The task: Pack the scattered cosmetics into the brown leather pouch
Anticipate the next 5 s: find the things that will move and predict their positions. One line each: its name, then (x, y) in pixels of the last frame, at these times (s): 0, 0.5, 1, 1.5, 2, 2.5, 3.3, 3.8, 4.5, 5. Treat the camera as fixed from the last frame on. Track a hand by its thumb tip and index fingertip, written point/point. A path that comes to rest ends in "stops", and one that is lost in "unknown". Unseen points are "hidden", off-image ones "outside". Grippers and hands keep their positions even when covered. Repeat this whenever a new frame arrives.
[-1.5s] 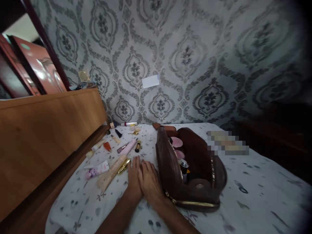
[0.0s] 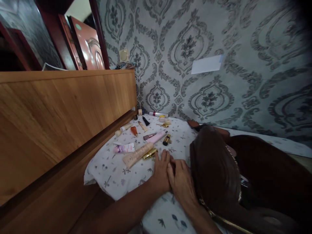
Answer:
left hand: (172, 173)/(173, 158) (172, 173)/(172, 158) (172, 167)/(170, 152) (161, 153)/(159, 151) (164, 141)/(164, 137) (161, 136)/(162, 135) (168, 123)/(170, 123) (159, 122)/(157, 121) (155, 125)/(153, 124) (145, 121)/(146, 121)

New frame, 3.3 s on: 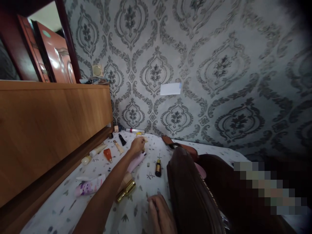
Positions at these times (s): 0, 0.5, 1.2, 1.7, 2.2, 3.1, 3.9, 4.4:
orange bottle with gold cap: (108, 155) (108, 155) (108, 155) (108, 155) (108, 156) (107, 149) (144, 195) (145, 195)
small gold dropper cap: (145, 141) (138, 147) stops
left hand: (143, 142)/(145, 142) (135, 141)/(133, 139) (130, 145)/(129, 143) (120, 140)/(121, 140) (105, 155)/(110, 154) (107, 150)/(110, 147) (143, 193)/(146, 194) (140, 196)/(145, 199)
right hand: (152, 202)/(146, 207) (152, 202)/(146, 207) (150, 203)/(145, 206) (150, 203)/(144, 206) (150, 203)/(145, 210) (150, 203)/(146, 212) (144, 206)/(145, 190) (145, 204)/(144, 194)

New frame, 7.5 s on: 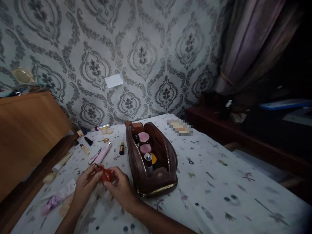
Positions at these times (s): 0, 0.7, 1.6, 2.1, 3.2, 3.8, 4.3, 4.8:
orange bottle with gold cap: (106, 175) (135, 135) (150, 140) (146, 150) (146, 153) (144, 154) hidden hidden
left hand: (103, 171)/(103, 168) (126, 129)/(122, 126) (151, 137)/(149, 138) (144, 142)/(143, 142) (140, 143)/(140, 144) (143, 129)/(142, 130) (115, 176)/(117, 168) (115, 180)/(115, 170)
right hand: (105, 183)/(105, 173) (102, 192)/(102, 183) (102, 194)/(100, 190) (103, 194)/(100, 191) (104, 192)/(102, 194) (107, 189)/(104, 193) (114, 174)/(110, 171) (108, 180)/(109, 185)

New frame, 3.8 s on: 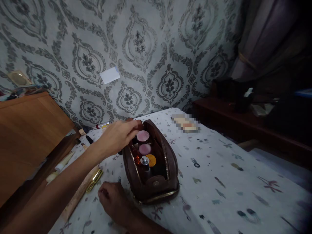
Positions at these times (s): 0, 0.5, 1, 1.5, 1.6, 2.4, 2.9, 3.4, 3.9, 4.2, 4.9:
black tube with silver cap: (90, 139) (90, 139) (90, 139) (90, 139) (90, 139) (90, 139) (90, 139) (89, 141) (88, 143) (89, 149) (101, 166)
left hand: (136, 131)/(136, 130) (111, 179)/(114, 170) (112, 182)/(112, 172) (114, 183)/(114, 173) (113, 182)/(114, 171) (108, 180)/(111, 168) (92, 139)/(92, 138) unknown
right hand: (102, 193)/(98, 198) (109, 178)/(104, 174) (103, 183)/(103, 189) (103, 183)/(104, 188) (103, 183)/(104, 186) (101, 183)/(104, 192) (102, 186)/(105, 195) (104, 190)/(107, 195) (100, 186)/(105, 195) (100, 182)/(103, 187) (103, 174)/(108, 175)

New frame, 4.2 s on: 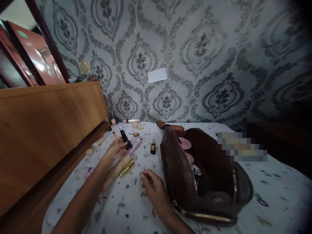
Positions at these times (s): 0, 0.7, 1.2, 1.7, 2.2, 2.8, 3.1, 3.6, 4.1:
black tube with silver cap: (125, 138) (139, 159) (140, 159) (140, 161) (140, 162) (138, 163) (139, 162) (134, 158) (149, 133)
left hand: (129, 143)/(127, 139) (144, 166)/(144, 155) (140, 159)/(143, 156) (142, 161)/(141, 154) (136, 155)/(139, 154) (130, 149)/(131, 145) (129, 149)/(131, 147) (126, 146)/(126, 146) (140, 121)/(136, 121)
right hand: (141, 174)/(141, 180) (146, 168)/(145, 170) (146, 167)/(145, 170) (140, 172)/(143, 171) (140, 170)/(140, 175) (140, 170)/(139, 175) (142, 169)/(140, 173) (144, 169)/(141, 176) (145, 169)/(141, 176)

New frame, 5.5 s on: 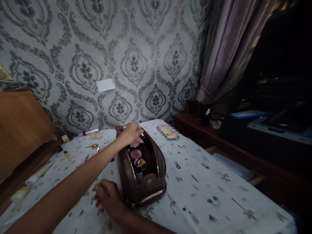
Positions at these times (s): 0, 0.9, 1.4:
left hand: (142, 131)/(142, 132) (143, 135)/(143, 136) (141, 134)/(141, 139)

